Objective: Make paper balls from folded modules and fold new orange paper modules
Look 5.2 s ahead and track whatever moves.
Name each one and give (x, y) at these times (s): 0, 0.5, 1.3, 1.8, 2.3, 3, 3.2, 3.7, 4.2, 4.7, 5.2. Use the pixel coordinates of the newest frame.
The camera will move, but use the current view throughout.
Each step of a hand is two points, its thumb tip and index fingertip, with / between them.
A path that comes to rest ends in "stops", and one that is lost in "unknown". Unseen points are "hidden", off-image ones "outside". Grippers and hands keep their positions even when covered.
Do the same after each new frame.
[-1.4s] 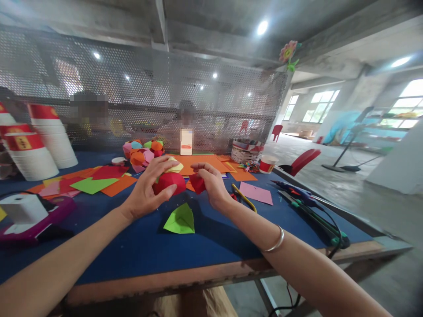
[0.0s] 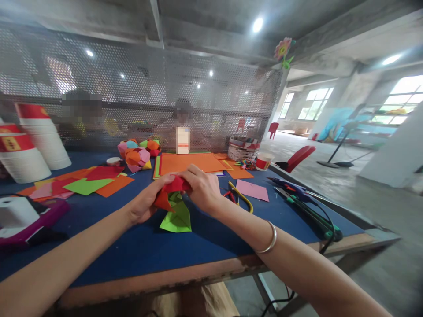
multicolored paper ball: (169, 195) (167, 192) (153, 178) (156, 179) (156, 182) (160, 184) (160, 184) (159, 186) stops
red folded paper module: (176, 184) (175, 180) (191, 198) (172, 183) (173, 187) (173, 185) (170, 186) (164, 190) (161, 191) stops
left hand: (177, 179)/(181, 178) (173, 174)/(179, 174) (151, 163)/(161, 166) (152, 163)/(162, 167) (155, 165)/(165, 170) (160, 168)/(168, 174) (160, 168)/(167, 175) (161, 168)/(169, 176) (162, 169)/(168, 175) stops
right hand: (184, 182)/(176, 180) (181, 180)/(177, 174) (184, 200)/(184, 189) (166, 189)/(163, 175) (172, 196)/(162, 183) (164, 193)/(164, 180) (163, 192)/(161, 181) (159, 197)/(147, 184) (159, 198)/(143, 181) (161, 199)/(144, 182) (161, 200)/(145, 173)

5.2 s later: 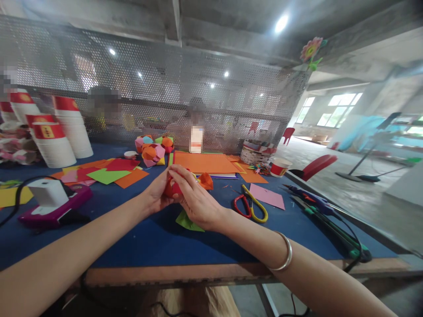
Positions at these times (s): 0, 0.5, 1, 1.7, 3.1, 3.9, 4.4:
multicolored paper ball: (176, 184) (177, 181) (162, 165) (165, 170) (175, 185) (173, 180) (172, 169)
red folded paper module: (176, 188) (179, 184) (163, 169) (169, 177) (175, 198) (176, 191) hidden
green folded paper module: (189, 221) (189, 221) (187, 216) (199, 172) (188, 184) (182, 164) (180, 155)
left hand: (177, 168)/(185, 173) (177, 165)/(182, 168) (159, 150)/(170, 152) (164, 153)/(172, 155) (180, 165)/(188, 165) (176, 161)/(186, 164) (165, 153)/(180, 161)
right hand: (178, 195)/(165, 168) (170, 195)/(171, 163) (171, 222)/(190, 210) (196, 170)/(199, 177) (189, 171)/(198, 183) unknown

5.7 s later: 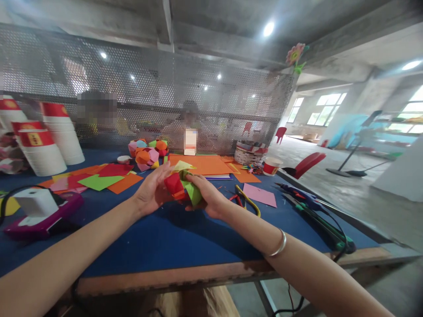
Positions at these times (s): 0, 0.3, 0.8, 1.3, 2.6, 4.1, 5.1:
multicolored paper ball: (181, 185) (183, 187) (181, 185) (172, 178) (161, 174) (168, 178) (169, 182)
green folded paper module: (193, 191) (196, 192) (198, 190) (201, 192) (176, 182) (171, 181) (175, 181)
left hand: (170, 165)/(185, 169) (177, 171)/(189, 175) (177, 170)/(187, 171) (166, 165)/(177, 164) (157, 159)/(169, 163) (165, 166)/(177, 168) (169, 167)/(177, 171)
right hand: (185, 175)/(183, 178) (188, 173)/(188, 178) (192, 165)/(189, 173) (196, 167)/(194, 175) (179, 179)/(179, 180) (175, 186)/(180, 186) (173, 185)/(175, 178)

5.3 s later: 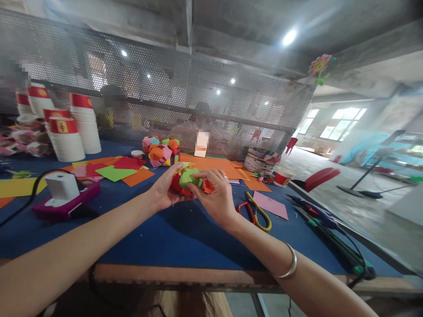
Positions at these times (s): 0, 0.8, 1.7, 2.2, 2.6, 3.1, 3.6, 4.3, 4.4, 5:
green folded paper module: (189, 179) (188, 180) (187, 181) (183, 178) (181, 180) (187, 189) (188, 188) (189, 189) stops
orange folded paper module: (207, 187) (207, 187) (207, 187) (209, 185) (211, 177) (217, 166) (207, 171) (218, 166) (218, 169) (209, 175)
left hand: (185, 167)/(192, 170) (186, 167)/(191, 170) (185, 164)/(193, 167) (178, 161)/(185, 162) (181, 161)/(190, 162) (190, 168)/(197, 170) (190, 168)/(197, 171) (190, 168)/(196, 171) (191, 169)/(197, 172) (190, 169)/(199, 173)
right hand: (188, 184)/(191, 179) (187, 184)/(190, 184) (209, 168)/(205, 168) (214, 183)/(216, 179) (219, 178)/(217, 175) (223, 172)/(213, 163) (210, 178)/(199, 166) (230, 170)/(218, 158) (229, 175)/(219, 160) (219, 176)/(209, 167)

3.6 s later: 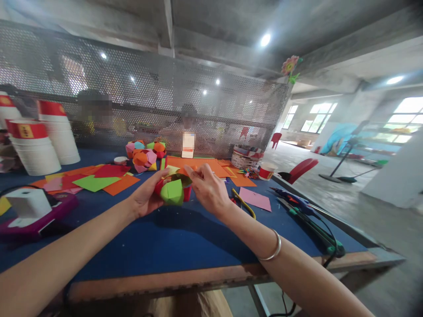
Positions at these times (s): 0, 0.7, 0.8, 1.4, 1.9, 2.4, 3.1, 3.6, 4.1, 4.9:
multicolored paper ball: (173, 188) (173, 188) (174, 189) (174, 190) (174, 190) (173, 187) (172, 182) (170, 175) (172, 177) (179, 179)
green folded paper module: (172, 191) (173, 192) (173, 194) (173, 194) (174, 193) (172, 190) (168, 185) (168, 177) (173, 182) (181, 186)
orange folded paper module: (190, 173) (199, 167) (199, 170) (192, 176) (186, 176) (183, 175) (181, 171) (174, 163) (179, 165) (179, 169)
left hand: (172, 172)/(180, 174) (172, 171)/(179, 174) (173, 172)/(181, 175) (172, 172)/(182, 175) (172, 172)/(181, 174) (171, 170)/(180, 174) (168, 166)/(177, 169) (160, 163)/(171, 164) (163, 164)/(177, 164) (173, 176)/(170, 164)
right hand: (194, 179)/(182, 168) (211, 170)/(198, 159) (211, 175)/(198, 161) (202, 176)/(191, 169) (196, 177)/(184, 164) (193, 179)/(181, 162) (195, 177)/(190, 160) (169, 182)/(187, 168) (178, 172)/(178, 174) (182, 173)/(184, 169)

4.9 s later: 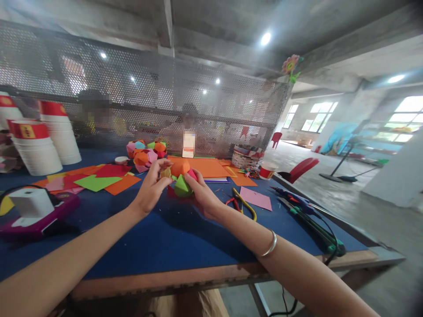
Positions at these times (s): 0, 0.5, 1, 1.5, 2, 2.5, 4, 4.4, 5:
orange folded paper module: (180, 168) (181, 175) (173, 176) (171, 174) (171, 173) (172, 173) (175, 175) (172, 175) (170, 177)
left hand: (174, 176)/(172, 164) (180, 178)/(186, 172) (176, 175)/(179, 171) (174, 170)/(176, 167) (170, 169)/(174, 165) (171, 168)/(174, 164) (177, 169)/(176, 165) (171, 167)/(174, 167) (180, 176)/(179, 164)
right hand: (183, 173)/(185, 169) (178, 181)/(185, 169) unknown

